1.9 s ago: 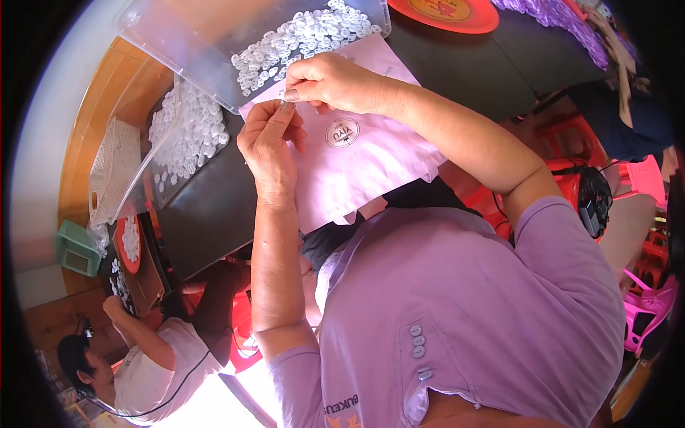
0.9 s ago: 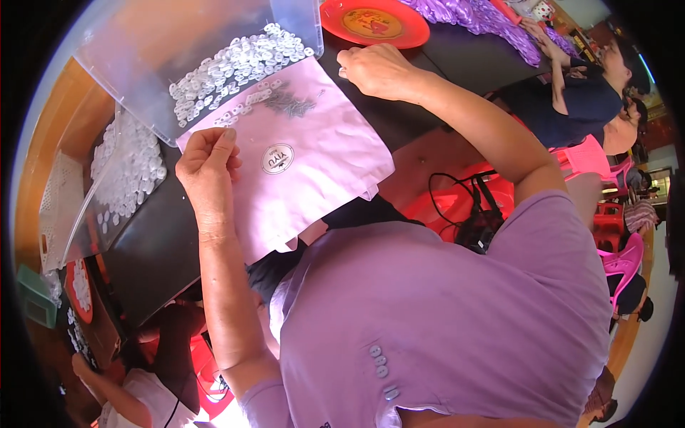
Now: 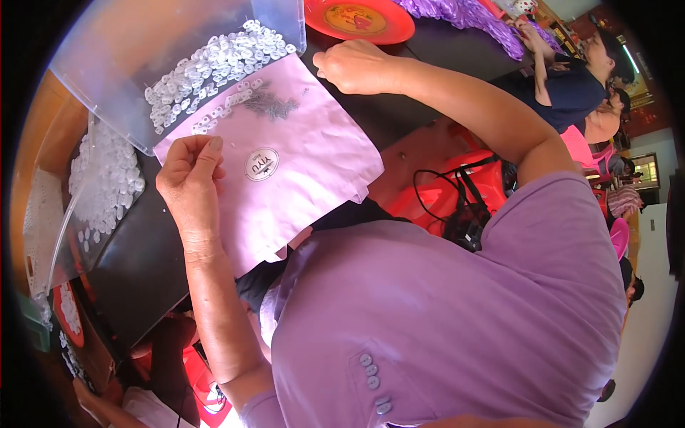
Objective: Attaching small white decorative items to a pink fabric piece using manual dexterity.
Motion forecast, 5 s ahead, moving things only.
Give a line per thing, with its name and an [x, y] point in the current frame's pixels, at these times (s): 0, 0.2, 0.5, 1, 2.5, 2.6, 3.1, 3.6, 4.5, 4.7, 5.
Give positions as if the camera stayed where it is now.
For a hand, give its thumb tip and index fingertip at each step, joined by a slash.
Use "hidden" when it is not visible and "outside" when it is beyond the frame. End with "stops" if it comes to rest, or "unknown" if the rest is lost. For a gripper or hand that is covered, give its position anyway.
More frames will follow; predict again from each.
small white plastic clip: [320, 74] [322, 69] [323, 68] [324, 67] [219, 134] [219, 136] [222, 135] [220, 135] hidden hidden hidden
small white plastic clip: hidden hidden hidden hidden hidden hidden hidden hidden [221, 90] [224, 77] [225, 76]
right hand: [323, 76]/[336, 71] [324, 71]/[341, 67] [322, 70]/[343, 64] [326, 69]/[345, 67] [214, 127]/[231, 138] [214, 128]/[232, 140] [220, 128]/[236, 136] [216, 126]/[234, 134] [226, 89]/[226, 87] [229, 76]/[231, 73] [229, 74]/[232, 71]

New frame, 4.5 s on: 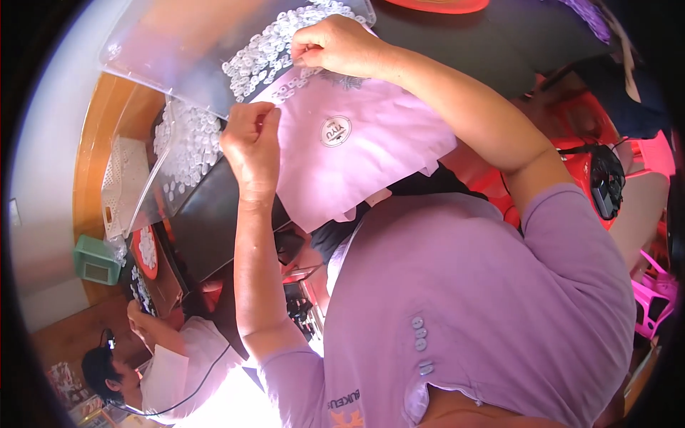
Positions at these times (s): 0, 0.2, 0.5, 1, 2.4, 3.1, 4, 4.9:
small white plastic clip: [295, 62] [296, 51] [297, 51] [298, 48] [287, 76] stops
left hand: [278, 112]/[273, 110] [328, 93]/[322, 91] [331, 86]/[325, 85] [313, 88]/[309, 86] [276, 76]/[284, 81] [290, 91]/[284, 87] [294, 85]/[287, 77] [281, 81]/[290, 80]
right hand: [300, 62]/[301, 59] [301, 50]/[304, 47] [300, 49]/[304, 45] [300, 45]/[303, 42] [293, 76]/[285, 73] [296, 76]/[298, 74] [296, 72]/[297, 68] [293, 75]/[292, 74]

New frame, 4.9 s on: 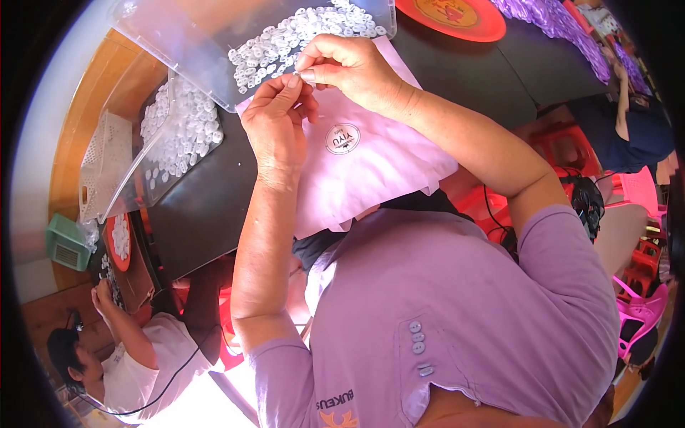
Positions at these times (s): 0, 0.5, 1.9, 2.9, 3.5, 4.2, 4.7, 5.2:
small white plastic clip: [301, 76] [302, 75] [298, 84] [253, 88] [261, 89] [260, 87] [263, 88] hidden
left hand: [291, 78]/[299, 79] [292, 78]/[298, 80] [298, 83]/[302, 90] [245, 89]/[251, 92] [254, 90]/[259, 90] stops
right hand: [305, 73]/[304, 73] [307, 69]/[310, 65] [303, 79]/[307, 82] [310, 26]/[305, 27] [287, 38]/[283, 41] [329, 90]/[323, 93] [325, 104]/[318, 101] [326, 101]/[324, 97]

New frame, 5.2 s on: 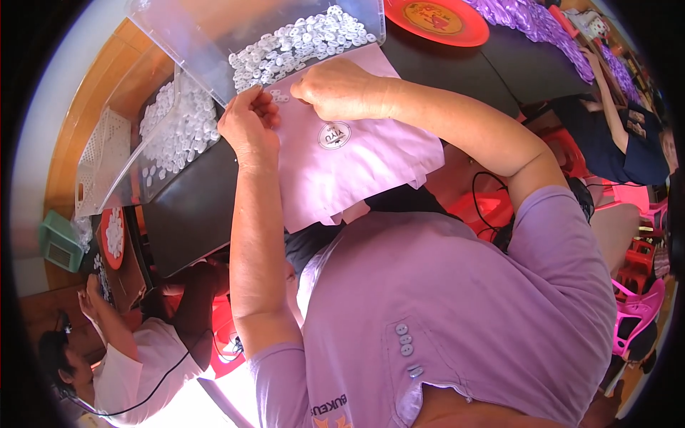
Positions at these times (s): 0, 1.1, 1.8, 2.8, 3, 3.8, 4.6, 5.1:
right hand: [319, 103]/[317, 99] [301, 59]/[297, 57] [300, 62]/[296, 60] [298, 72]/[295, 71] [296, 76]/[293, 75] [298, 68]/[299, 73] [295, 73]/[303, 82] [297, 72]/[305, 81]

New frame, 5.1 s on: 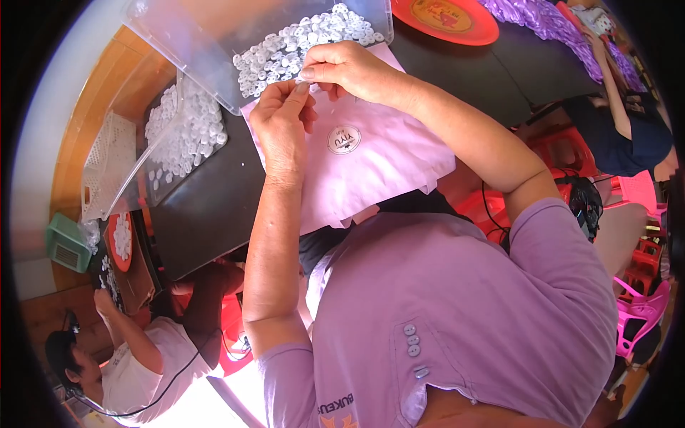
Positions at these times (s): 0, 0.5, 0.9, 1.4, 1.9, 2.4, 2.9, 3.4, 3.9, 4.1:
small white plastic clip: [303, 78] [411, 66] [417, 68] [415, 71] [412, 71] [343, 86] [327, 93] hidden hidden hidden
small white plastic clip: hidden hidden hidden hidden hidden hidden hidden [327, 87] [324, 70] [323, 74]
left hand: [302, 84]/[306, 89] [302, 85]/[303, 87] [305, 89]/[306, 89] [307, 89]/[309, 90] [310, 87]/[310, 86] [347, 102]/[336, 79] [340, 99]/[321, 88] [200, 84]/[182, 93] [298, 101]/[295, 96] [313, 97]/[310, 93]
right hand: [302, 74]/[311, 83] [410, 66]/[423, 62] [420, 70]/[432, 66] [418, 74]/[428, 68] [422, 75]/[431, 72] [342, 87]/[356, 92] [322, 85]/[332, 98] [331, 86]/[336, 82] [325, 72]/[331, 74] [325, 73]/[333, 74]

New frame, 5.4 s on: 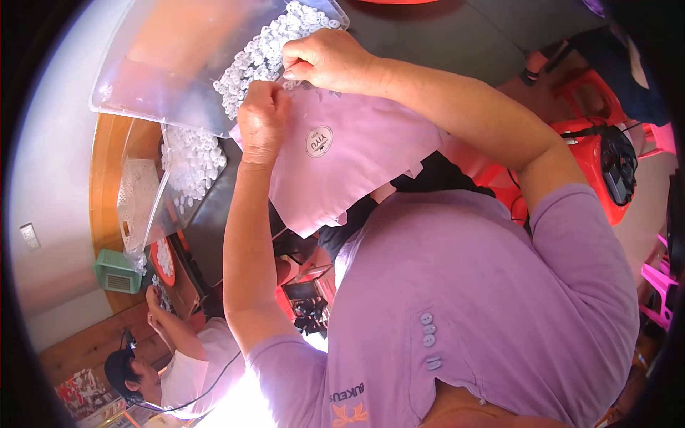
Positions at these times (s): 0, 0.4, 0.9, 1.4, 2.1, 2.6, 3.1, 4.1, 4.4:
small white plastic clip: [287, 76] [288, 76] [283, 77] [284, 83] [290, 75] [276, 87] [269, 88] stops
left hand: [283, 94]/[279, 92] [287, 96]/[286, 95] [278, 88]/[279, 89] [274, 83]/[279, 86] [289, 100]/[281, 101] [275, 93]/[282, 93] [272, 93]/[278, 95] [264, 98]/[271, 97] [263, 98]/[270, 97]
right hand: [292, 72]/[299, 69] [292, 70]/[300, 69] [288, 73]/[289, 70] [286, 81]/[286, 79] [294, 71]/[296, 70] [275, 82]/[278, 81] [268, 83]/[267, 83] [275, 87]/[274, 82] [274, 88]/[275, 82]

